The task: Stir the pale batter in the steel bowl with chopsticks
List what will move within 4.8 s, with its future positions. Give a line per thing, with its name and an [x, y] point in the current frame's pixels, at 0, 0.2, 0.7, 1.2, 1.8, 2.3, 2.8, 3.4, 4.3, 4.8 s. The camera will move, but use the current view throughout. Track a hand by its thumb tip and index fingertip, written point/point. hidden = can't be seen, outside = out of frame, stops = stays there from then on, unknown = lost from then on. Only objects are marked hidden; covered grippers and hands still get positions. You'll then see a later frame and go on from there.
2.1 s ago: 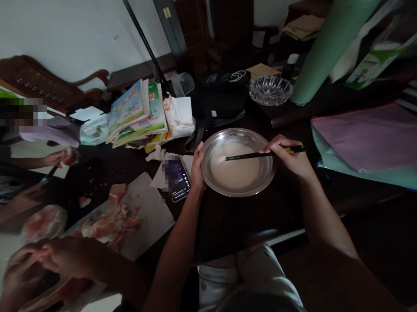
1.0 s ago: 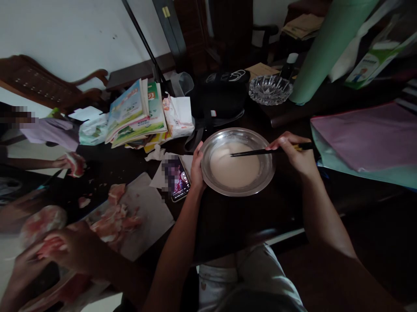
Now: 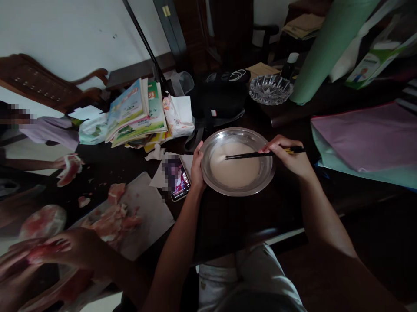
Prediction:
pair of black chopsticks: [265, 154] [284, 153] [284, 153] [282, 152] [285, 153] [283, 153] [283, 152] [280, 158] [281, 153] [283, 151]
right hand: [269, 146]/[265, 153] [291, 132]/[284, 152] [291, 133]/[284, 151] [289, 133]/[283, 150] [291, 132]/[285, 151] [288, 134]/[283, 152] [289, 133]/[283, 151] [286, 137]/[281, 156] [287, 134]/[281, 152] [291, 131]/[284, 150]

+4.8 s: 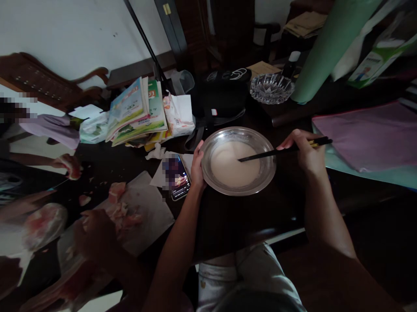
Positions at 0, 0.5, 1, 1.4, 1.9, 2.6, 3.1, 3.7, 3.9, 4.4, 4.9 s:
pair of black chopsticks: [284, 151] [280, 150] [271, 150] [262, 159] [268, 161] [262, 157] [260, 157] [274, 153] [276, 157] [279, 154] [281, 155]
right hand: [292, 130]/[285, 149] [287, 132]/[281, 148] [277, 137]/[273, 149] [266, 150]/[263, 159] [271, 147]/[270, 160] [265, 149]/[262, 156] [264, 151]/[262, 158] [291, 134]/[281, 151] [295, 134]/[284, 153] [297, 131]/[285, 151] [295, 135]/[284, 153]

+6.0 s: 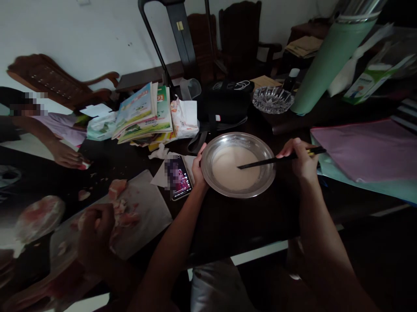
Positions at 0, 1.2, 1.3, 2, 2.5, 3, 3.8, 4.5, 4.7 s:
pair of black chopsticks: [280, 159] [282, 161] [273, 164] [269, 155] [271, 155] [270, 156] [276, 163] [271, 155] [285, 159]
right hand: [294, 139]/[285, 157] [294, 139]/[286, 157] [281, 145]/[277, 161] [278, 143]/[273, 154] [278, 143]/[274, 154] [278, 144]/[274, 155] [284, 144]/[279, 160] [279, 143]/[275, 154] [295, 138]/[287, 156]

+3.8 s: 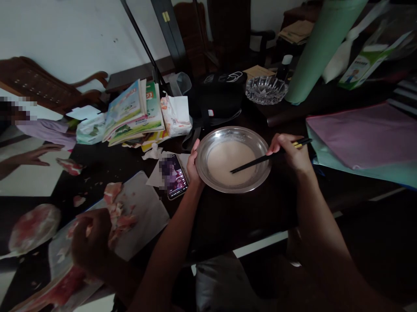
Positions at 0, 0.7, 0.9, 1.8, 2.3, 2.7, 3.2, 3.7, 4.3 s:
pair of black chopsticks: [270, 156] [266, 147] [280, 151] [275, 146] [273, 145] [261, 151] [260, 152] [261, 152] [269, 147]
right hand: [278, 136]/[274, 153] [273, 135]/[270, 147] [289, 129]/[282, 148] [283, 129]/[278, 144] [281, 130]/[276, 144] [265, 139]/[264, 149] [266, 141]/[264, 150] [266, 140]/[264, 150] [277, 131]/[273, 146]

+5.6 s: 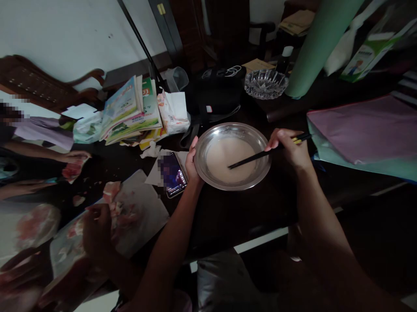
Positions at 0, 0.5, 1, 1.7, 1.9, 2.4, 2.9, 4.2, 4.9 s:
pair of black chopsticks: [269, 152] [272, 151] [276, 150] [258, 149] [275, 143] [271, 143] [269, 144] [263, 152] [264, 144]
right hand: [276, 132]/[272, 149] [280, 129]/[275, 147] [286, 126]/[279, 147] [263, 138]/[262, 148] [286, 123]/[278, 142] [281, 125]/[274, 142] [278, 127]/[273, 142] [269, 136]/[267, 149] [271, 132]/[267, 143]

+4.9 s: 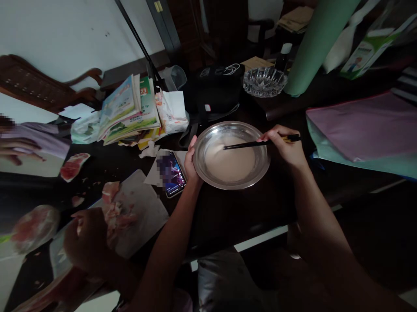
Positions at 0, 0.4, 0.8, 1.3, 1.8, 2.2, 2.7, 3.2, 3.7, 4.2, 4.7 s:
pair of black chopsticks: [263, 143] [257, 148] [264, 149] [263, 152] [267, 152] [280, 146] [278, 146] [276, 148] [280, 147] [277, 146] [267, 151]
right hand: [270, 131]/[266, 142] [262, 137]/[261, 146] [271, 131]/[269, 146] [267, 133]/[266, 148] [271, 132]/[269, 149] [294, 120]/[281, 143] [287, 122]/[279, 143] [285, 124]/[279, 144] [290, 121]/[283, 143] [285, 122]/[279, 143] [274, 129]/[273, 146]

